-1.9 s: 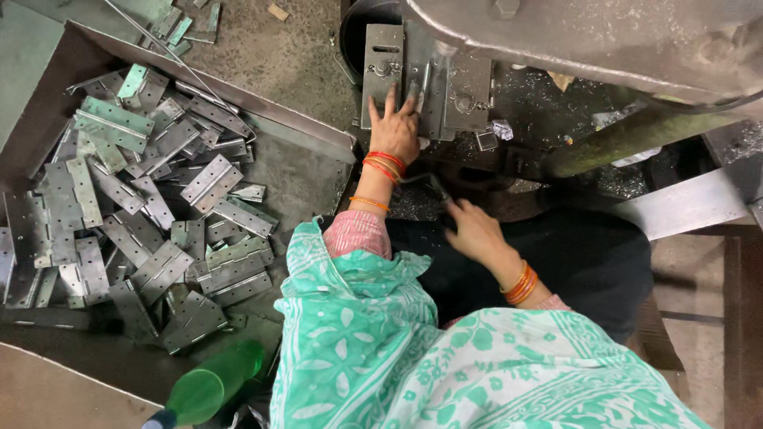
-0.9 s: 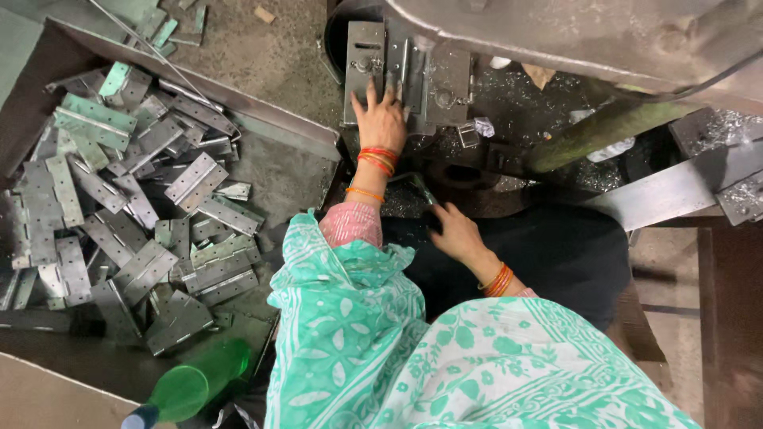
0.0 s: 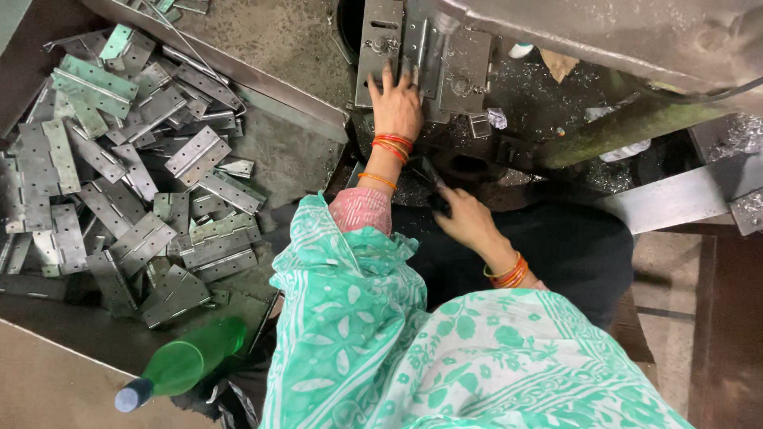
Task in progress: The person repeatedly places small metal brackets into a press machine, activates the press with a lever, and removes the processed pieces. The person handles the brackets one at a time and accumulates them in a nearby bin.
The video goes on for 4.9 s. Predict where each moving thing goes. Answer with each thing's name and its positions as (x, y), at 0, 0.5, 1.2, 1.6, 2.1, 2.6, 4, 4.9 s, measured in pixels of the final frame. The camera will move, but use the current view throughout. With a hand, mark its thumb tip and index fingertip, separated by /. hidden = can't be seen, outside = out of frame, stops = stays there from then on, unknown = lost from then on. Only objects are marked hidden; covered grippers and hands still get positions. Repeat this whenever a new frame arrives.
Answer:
bent metal lever with black grip: (433, 178) (433, 190) (435, 194) (441, 176) (443, 158) (444, 158) (440, 166) (441, 167)
steel hinge bracket: (422, 50) (427, 41) (426, 35) (431, 31) (431, 31) (431, 31) hidden hidden
steel hinge bracket: (231, 191) (231, 191) (231, 191) (231, 191) (228, 188) (253, 185) (232, 191) (428, 87)
left hand: (421, 92)/(413, 81) (424, 87)/(416, 72) (426, 83)/(414, 76) (397, 86)/(389, 68) (271, 162)/(248, 160) (281, 179)/(244, 167) (233, 187)/(203, 178) (405, 99)/(408, 76)
right hand: (438, 216)/(440, 188) (431, 227)/(433, 202) (431, 228)/(434, 201) (449, 210)/(451, 180) (453, 187)/(453, 166) (451, 192)/(451, 171) (440, 203)/(441, 178) (443, 206)/(448, 180)

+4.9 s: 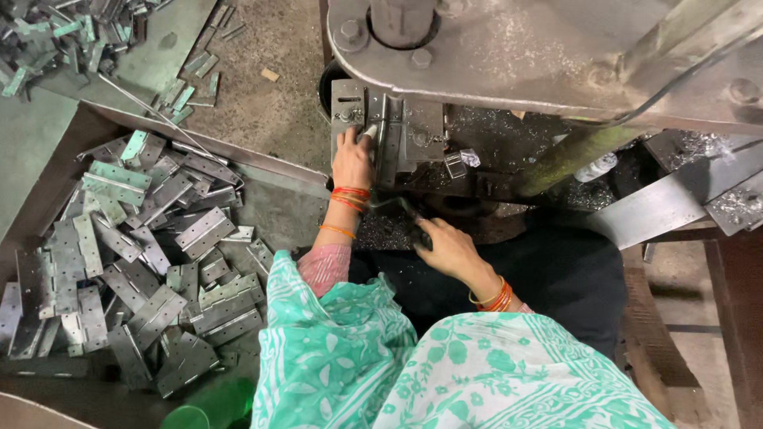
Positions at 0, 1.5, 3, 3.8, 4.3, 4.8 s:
bent metal lever with black grip: (410, 211) (421, 227) (420, 232) (409, 210) (410, 211) (412, 217)
steel hinge bracket: (380, 143) (384, 115) (387, 101) (385, 143) (384, 152) (411, 156)
left hand: (371, 155)/(371, 135) (395, 149)/(382, 134) (393, 129)/(385, 113) (391, 181)/(381, 173) (376, 167)/(375, 152) (385, 154)/(385, 146)
right hand: (417, 247)/(419, 221) (425, 265)/(422, 235) (424, 264)/(421, 239) (421, 245)/(417, 219) (415, 243)/(420, 205) (432, 173)/(439, 159)

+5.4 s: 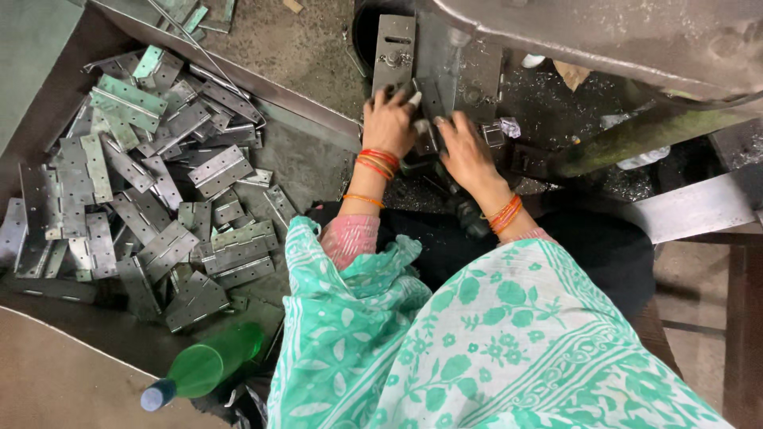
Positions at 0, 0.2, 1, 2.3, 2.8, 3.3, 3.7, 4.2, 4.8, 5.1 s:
steel hinge bracket: (427, 113) (427, 110) (433, 86) (436, 68) (440, 49) (436, 55) (440, 47) (437, 60) (441, 58) (444, 58)
left hand: (421, 126)/(412, 98) (424, 154)/(424, 98) (427, 127)/(425, 95) (432, 106)/(425, 88) (433, 87)/(429, 70) (437, 106)/(428, 81) (446, 102)/(434, 81) (439, 112)/(435, 84) (440, 112)/(434, 87) (441, 108)/(433, 91)
right hand: (444, 155)/(438, 119) (446, 158)/(439, 124) (446, 227)/(451, 197) (445, 232)/(447, 205) (454, 232)/(454, 203) (452, 207)/(455, 184) (452, 225)/(457, 199) (450, 209)/(454, 184) (451, 211)/(454, 185) (454, 221)/(457, 196)

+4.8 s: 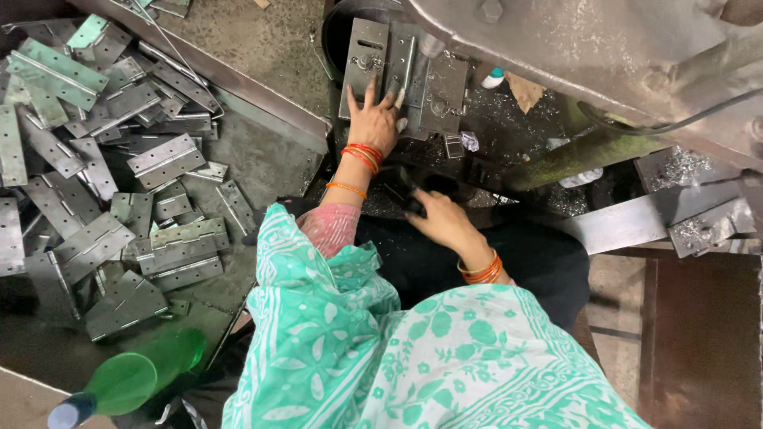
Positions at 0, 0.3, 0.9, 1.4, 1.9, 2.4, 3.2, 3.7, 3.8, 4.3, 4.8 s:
bent metal lever with black grip: (408, 182) (409, 191) (409, 184) (409, 186) (406, 206) (405, 180) (408, 200) (405, 196) (405, 189) stops
steel hinge bracket: (236, 207) (236, 207) (236, 207) (236, 207) (236, 207) (236, 207) (236, 207) (236, 207) (236, 207) (240, 195) (264, 185)
left hand: (404, 121)/(400, 96) (405, 117)/(398, 100) (410, 111)/(401, 90) (406, 116)/(400, 92) (406, 121)/(395, 91) (401, 118)/(389, 105) (406, 105)/(393, 89) (294, 95)/(271, 70) (265, 127)/(240, 102) (263, 188)/(239, 178) (269, 188)/(245, 165)
right hand: (411, 217)/(414, 192) (413, 227)/(417, 204) (413, 224)/(417, 199) (412, 223)/(414, 199) (401, 243)/(403, 219) (408, 214)/(414, 191) (405, 235)/(407, 212) (401, 233)/(402, 207) (403, 227)/(404, 202) (404, 222)/(407, 192) (402, 221)/(405, 194)

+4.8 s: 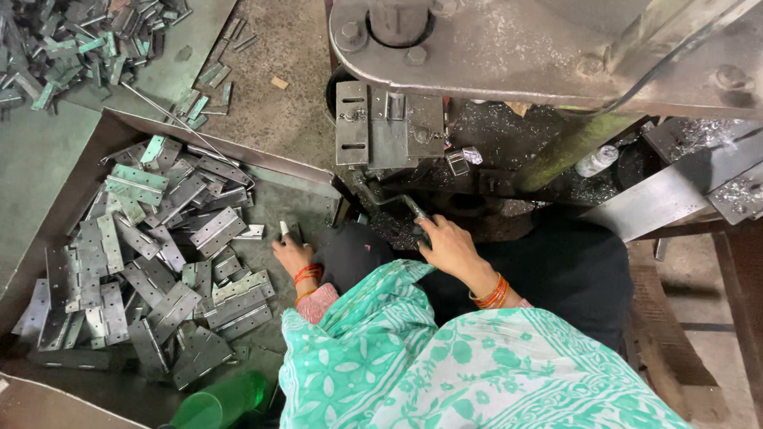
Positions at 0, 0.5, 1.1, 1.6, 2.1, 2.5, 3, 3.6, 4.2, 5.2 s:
bent metal lever with black grip: (416, 210) (415, 209) (417, 211) (418, 212) (427, 221) (427, 223) (425, 215) (429, 224) (427, 219) (418, 205)
steel hinge bracket: (293, 237) (287, 239) (372, 152) (390, 143) (389, 128) (390, 129) (387, 129) (384, 116) (386, 119) (388, 102)
left hand: (303, 239)/(280, 224) (277, 236)/(255, 224) (361, 150)/(353, 119) (404, 185)/(394, 158) (395, 170)/(392, 155) (394, 168)/(393, 151) (402, 161)/(390, 147) (398, 148)/(390, 142) (398, 144)/(388, 130) (404, 136)/(392, 131)
right hand: (420, 244)/(418, 220) (421, 245)/(417, 221) (424, 246)/(422, 219) (425, 253)/(425, 220) (432, 257)/(431, 233) (432, 257)/(429, 232) (433, 248)/(432, 223) (436, 261)/(433, 236) (430, 254)/(430, 226) (429, 236)/(429, 210)

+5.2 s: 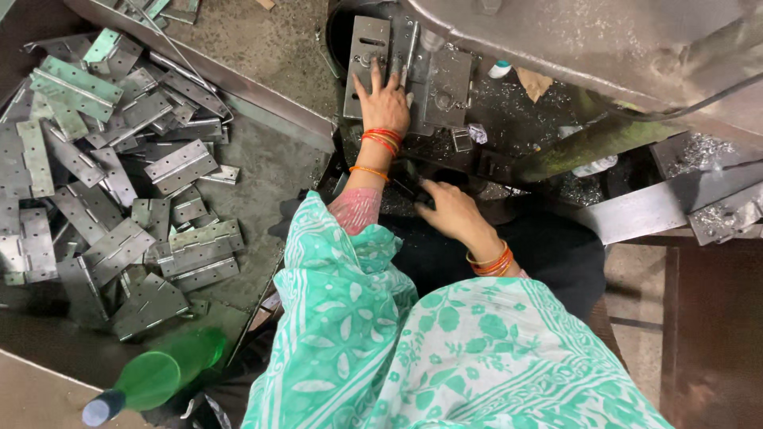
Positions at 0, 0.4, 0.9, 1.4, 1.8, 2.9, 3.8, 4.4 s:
bent metal lever with black grip: (415, 175) (415, 202) (411, 179) (411, 178) (413, 177) (415, 184) (418, 203) (419, 197)
steel hinge bracket: (411, 52) (405, 70) (400, 69) (399, 101) (398, 109) (403, 98) (407, 73) (414, 56)
left hand: (411, 96)/(398, 87) (407, 93)/(397, 73) (402, 108)/(394, 86) (390, 130)/(388, 118) (387, 121)/(385, 104) (401, 144)/(398, 100) (407, 113)/(398, 89) (412, 92)/(405, 78)
right hand: (421, 209)/(425, 182) (410, 239)/(412, 213) (413, 221)/(416, 196) (413, 217)/(417, 192) (415, 208)/(422, 183) (419, 190)/(419, 163) (414, 235)/(418, 211) (418, 233)/(421, 206)

